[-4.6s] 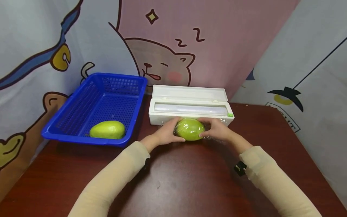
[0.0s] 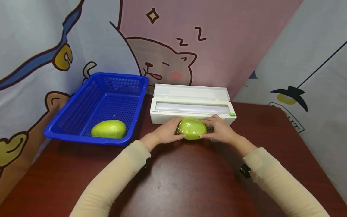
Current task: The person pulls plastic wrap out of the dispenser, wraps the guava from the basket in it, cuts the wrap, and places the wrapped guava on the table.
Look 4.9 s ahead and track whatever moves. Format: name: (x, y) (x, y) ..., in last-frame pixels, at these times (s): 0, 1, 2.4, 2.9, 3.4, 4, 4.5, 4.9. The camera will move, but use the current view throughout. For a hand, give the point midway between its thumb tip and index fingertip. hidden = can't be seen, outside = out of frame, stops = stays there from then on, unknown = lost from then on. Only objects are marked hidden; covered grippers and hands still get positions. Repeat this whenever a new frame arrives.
green guava: (192, 128) (194, 130) (195, 131) (199, 125) stops
clear plastic wrap sheet: (192, 125) (195, 127) (196, 129) (207, 131) stops
left hand: (189, 128) (188, 129) (190, 128) (202, 112) (228, 109) (235, 111) (237, 116) (237, 116)
right hand: (204, 129) (217, 124) (236, 114) (233, 114) stops

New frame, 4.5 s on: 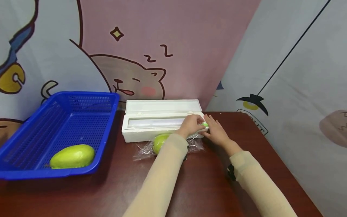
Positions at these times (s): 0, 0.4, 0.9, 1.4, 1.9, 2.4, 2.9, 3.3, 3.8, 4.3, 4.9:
small green cutter slider: (205, 125) (205, 125) (204, 125) (203, 125) (195, 126) (192, 126) (190, 126) (184, 126) (172, 127) (170, 127) (159, 127)
left hand: (209, 125) (209, 125) (207, 125) (206, 125) (198, 126) (196, 126) (193, 127) (187, 127) (175, 127) (173, 128) (161, 128)

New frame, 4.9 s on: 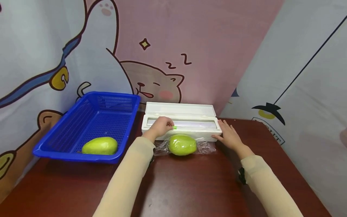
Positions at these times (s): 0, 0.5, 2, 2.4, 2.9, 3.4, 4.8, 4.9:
small green cutter slider: (175, 128) (164, 127) (151, 126) (151, 125) (150, 123) stops
left hand: (177, 128) (166, 127) (153, 125) (152, 124) (151, 122) (152, 121) (177, 128) (180, 133)

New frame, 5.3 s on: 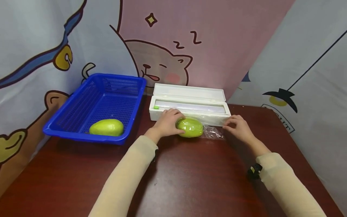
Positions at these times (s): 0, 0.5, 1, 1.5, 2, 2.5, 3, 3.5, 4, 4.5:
clear plastic wrap sheet: (191, 127) (190, 126) (191, 125) (197, 127) (198, 128) (192, 126) (188, 127) (187, 126) (186, 126) (183, 127)
left hand: (189, 125) (158, 104) (185, 115) (195, 122) (196, 127) (195, 127) (186, 128) (185, 128) (184, 126) (178, 126)
right hand: (228, 127) (228, 126) (227, 126) (227, 136) (230, 124) (196, 129) (197, 129) (196, 128) (196, 128) (193, 131)

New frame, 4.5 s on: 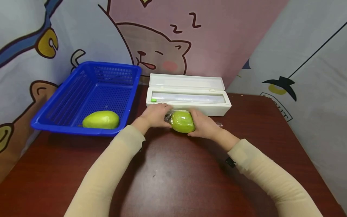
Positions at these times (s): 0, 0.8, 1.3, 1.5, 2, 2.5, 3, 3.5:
green guava: (183, 121) (185, 129) (187, 129) (189, 130) (194, 131) (200, 133) (209, 134) hidden
clear plastic wrap sheet: (182, 119) (182, 126) (184, 126) (185, 126) (189, 128) (194, 130) (201, 131) hidden
right hand: (191, 123) (193, 129) (196, 130) (197, 131) (202, 133) (209, 133) (216, 135) unknown

